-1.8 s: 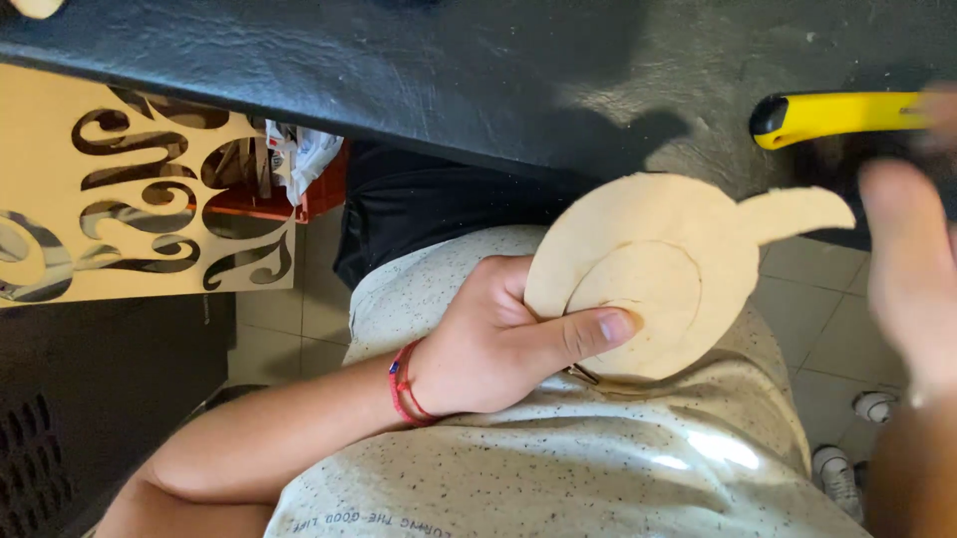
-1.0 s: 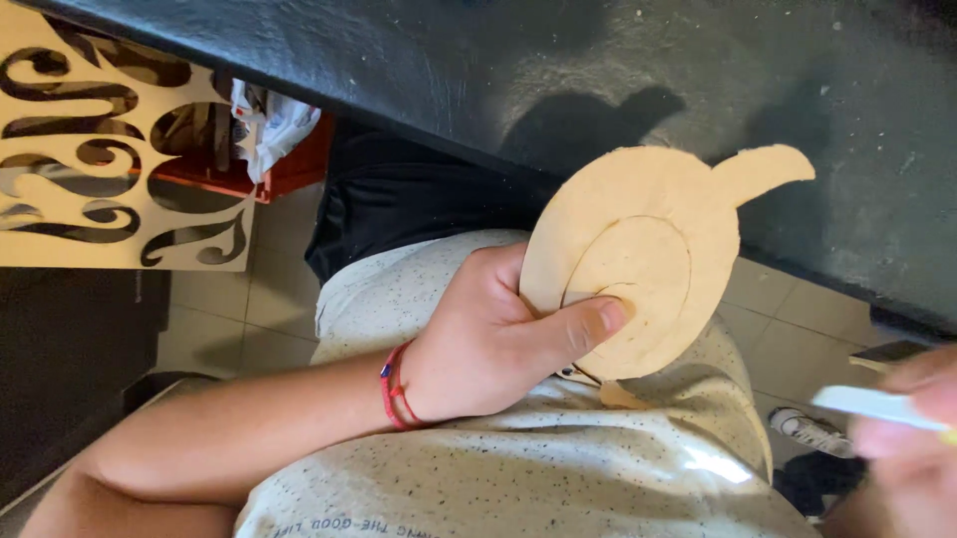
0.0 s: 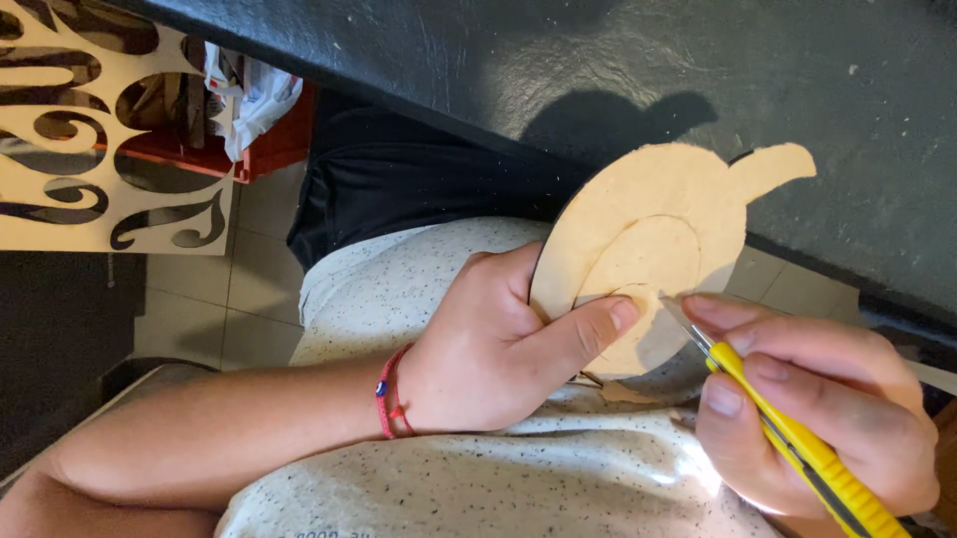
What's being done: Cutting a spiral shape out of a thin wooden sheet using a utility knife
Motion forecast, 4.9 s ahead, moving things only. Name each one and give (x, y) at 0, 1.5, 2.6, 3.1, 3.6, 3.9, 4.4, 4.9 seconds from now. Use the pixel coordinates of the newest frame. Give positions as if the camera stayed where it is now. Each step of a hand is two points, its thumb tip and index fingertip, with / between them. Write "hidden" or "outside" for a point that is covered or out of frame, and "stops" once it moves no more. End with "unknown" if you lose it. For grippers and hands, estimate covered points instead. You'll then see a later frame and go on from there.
oval wooden spiral cutout: (646, 256) (635, 264) (633, 260) (657, 282) (654, 287) (690, 319) (670, 308) (661, 325)
yellow utility knife: (792, 441) (749, 445) (759, 441) outside (956, 120) outside stops
left hand: (628, 309)/(627, 307) (618, 313)/(600, 323) (617, 309)/(596, 311) (623, 336)/(651, 286) (626, 342)/(652, 298) (660, 397)/(666, 347) (648, 379)/(665, 336) (639, 397)/(659, 357)
right hand: (715, 386)/(766, 369) (689, 372)/(700, 362) (695, 386)/(717, 371) (890, 176)/(917, 134) outside/(936, 232) (699, 375)/(660, 305) (705, 349)/(666, 302) (700, 362)/(657, 319)

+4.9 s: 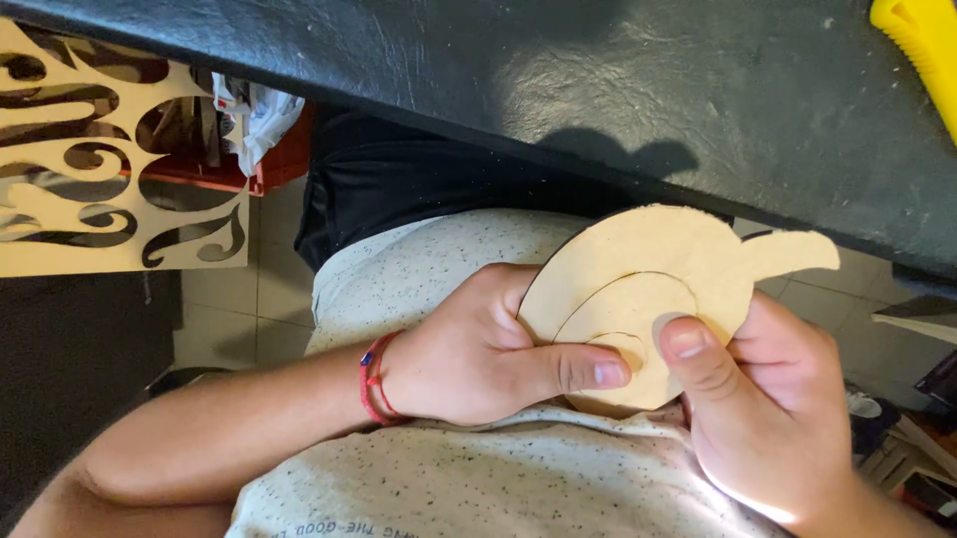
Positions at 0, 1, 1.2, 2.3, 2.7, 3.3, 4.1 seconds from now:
oval wooden spiral cutout: (641, 302) (633, 304) (641, 313) (618, 260) (593, 227) (614, 266) (607, 267)
yellow utility knife: (924, 52) (924, 52) (924, 52) (925, 49) outside (839, 393) (810, 415)
left hand: (617, 377)/(641, 335) (612, 333)/(603, 314) (624, 341)/(616, 325) (598, 304)/(583, 278) (584, 313)/(609, 245) (597, 345)/(624, 294) (593, 347)/(623, 286)
right hand: (682, 338)/(642, 297) (651, 328)/(643, 301) (658, 333)/(643, 314) (925, 100)/(936, 77) outside (731, 351)/(724, 341) (701, 363)/(687, 342)

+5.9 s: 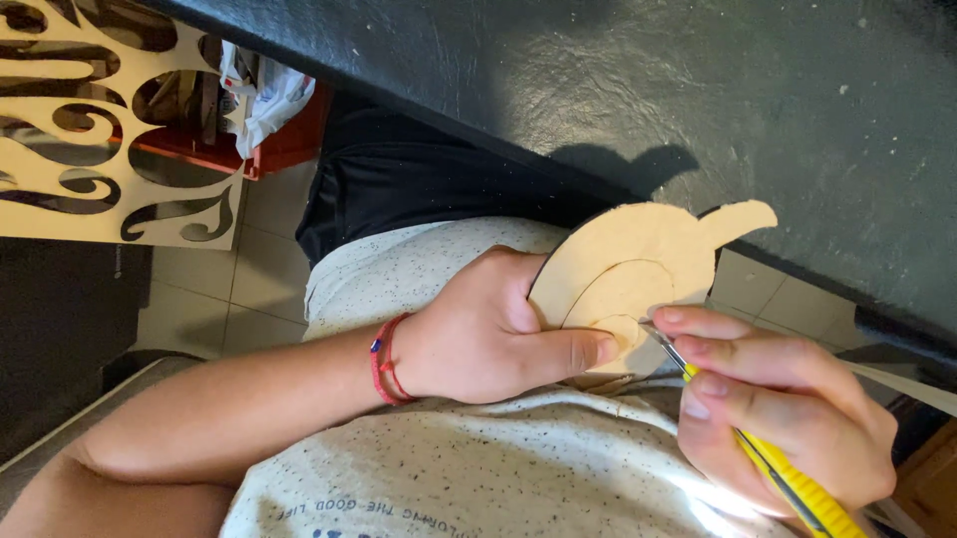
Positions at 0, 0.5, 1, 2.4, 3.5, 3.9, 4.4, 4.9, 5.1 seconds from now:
oval wooden spiral cutout: (630, 287) (639, 308) (654, 319) (708, 264) (659, 404) (654, 404) (677, 424) (684, 292) (659, 280)
yellow utility knife: (766, 456) (935, 162) hidden (948, 143) stops
left hand: (609, 350)/(613, 315) (612, 369)/(645, 306) (630, 372)/(658, 298) (680, 320)/(682, 300) (652, 327)/(671, 293) (650, 335)/(667, 300) (667, 356)/(684, 320) (610, 192)/(697, 125) (684, 283)/(692, 207)
right hand: (676, 395)/(700, 385) (913, 211)/(911, 189) unknown

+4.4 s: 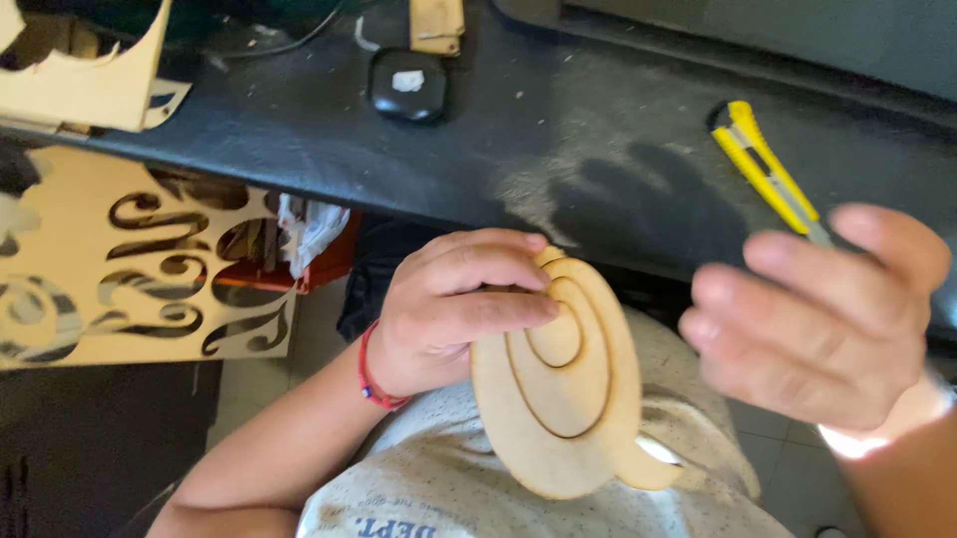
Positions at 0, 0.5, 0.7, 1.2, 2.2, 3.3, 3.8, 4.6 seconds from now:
oval wooden spiral cutout: (558, 377) (588, 303) (559, 295) (564, 294) (565, 290) (555, 312) (569, 308) (588, 258)
left hand: (541, 332)/(551, 310) (495, 241)/(525, 197) (555, 288)/(553, 242) (547, 260)/(540, 244) (548, 234)/(551, 242) (553, 237)/(542, 271) (543, 274)/(509, 281) (544, 269)/(522, 249)
right hand: (714, 339)/(689, 306) (609, 317)/(630, 298) (583, 303)/(596, 293) (588, 297)/(611, 308) (637, 259)/(624, 285) (625, 280)/(624, 314) (594, 297)/(610, 316) (622, 248)/(636, 270)

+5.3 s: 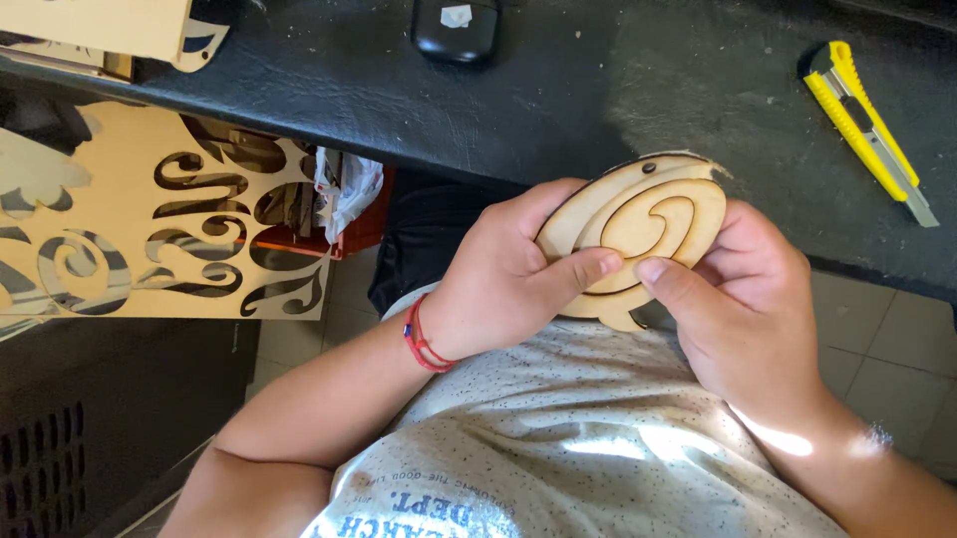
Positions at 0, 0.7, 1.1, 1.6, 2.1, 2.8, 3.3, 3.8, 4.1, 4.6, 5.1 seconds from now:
oval wooden spiral cutout: (632, 236) (626, 250) (619, 267) (620, 273) (628, 265) (628, 267) (627, 272) (632, 274) (614, 284) (666, 194) (686, 150)
left hand: (618, 257)/(610, 216) (632, 253)/(625, 231) (625, 265)/(636, 244) (625, 280)/(636, 251) (619, 279)/(621, 258) (619, 274)/(607, 265) (627, 264)/(613, 271) (618, 271)/(606, 267) (614, 320)/(626, 289) (571, 225)/(604, 202) (611, 255)/(627, 257)
right hand: (643, 265)/(658, 226) (670, 250)/(671, 243) (659, 254)/(650, 254) (659, 257)/(649, 253) (652, 276)/(667, 258) (648, 264)/(671, 280) (648, 266)/(660, 267) (652, 275)/(673, 281) (678, 341)/(685, 320) (693, 297)/(671, 231) (693, 267)/(686, 216)

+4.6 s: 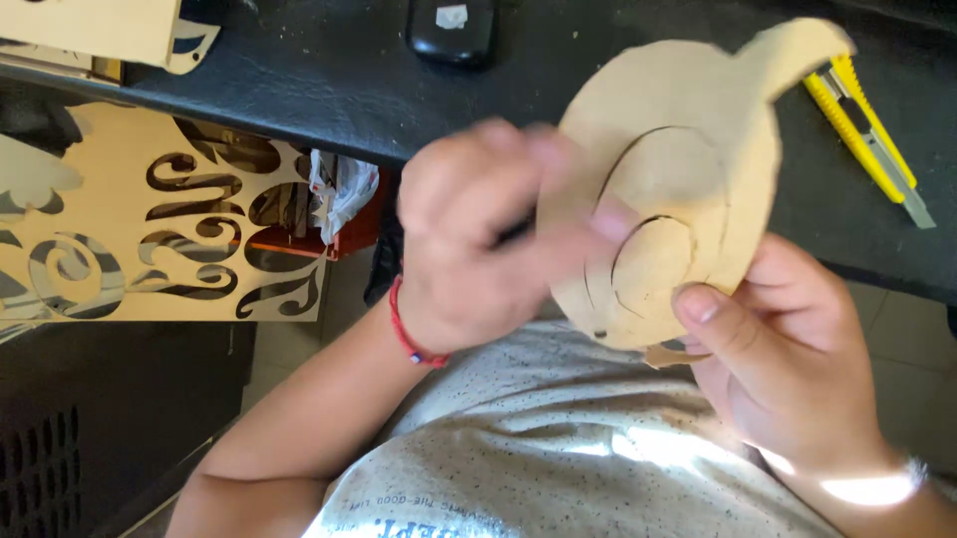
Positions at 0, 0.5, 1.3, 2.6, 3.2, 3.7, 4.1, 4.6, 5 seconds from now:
oval wooden spiral cutout: (664, 194) (684, 149) (654, 153) (581, 143) (547, 128) (559, 84) stops
yellow utility knife: (864, 131) (864, 131) (864, 131) (921, 223) (686, 153) (713, 140) (709, 140) (707, 149) (702, 160)
left hand: (568, 227)/(601, 204) (609, 258)/(625, 258) (619, 247)/(627, 229) (547, 222)/(550, 229) (495, 198)/(465, 216) (520, 189)/(531, 152) (538, 187)/(531, 160) (535, 180)/(530, 162) (535, 177)/(529, 161)
right hand: (691, 299)/(669, 232) (691, 269)/(684, 217) (652, 273)/(660, 237) (886, 240)/(907, 226) (589, 141)/(591, 145) (595, 125)/(617, 130) (605, 122)/(619, 130) (604, 127)/(620, 130) (605, 134)/(621, 137)

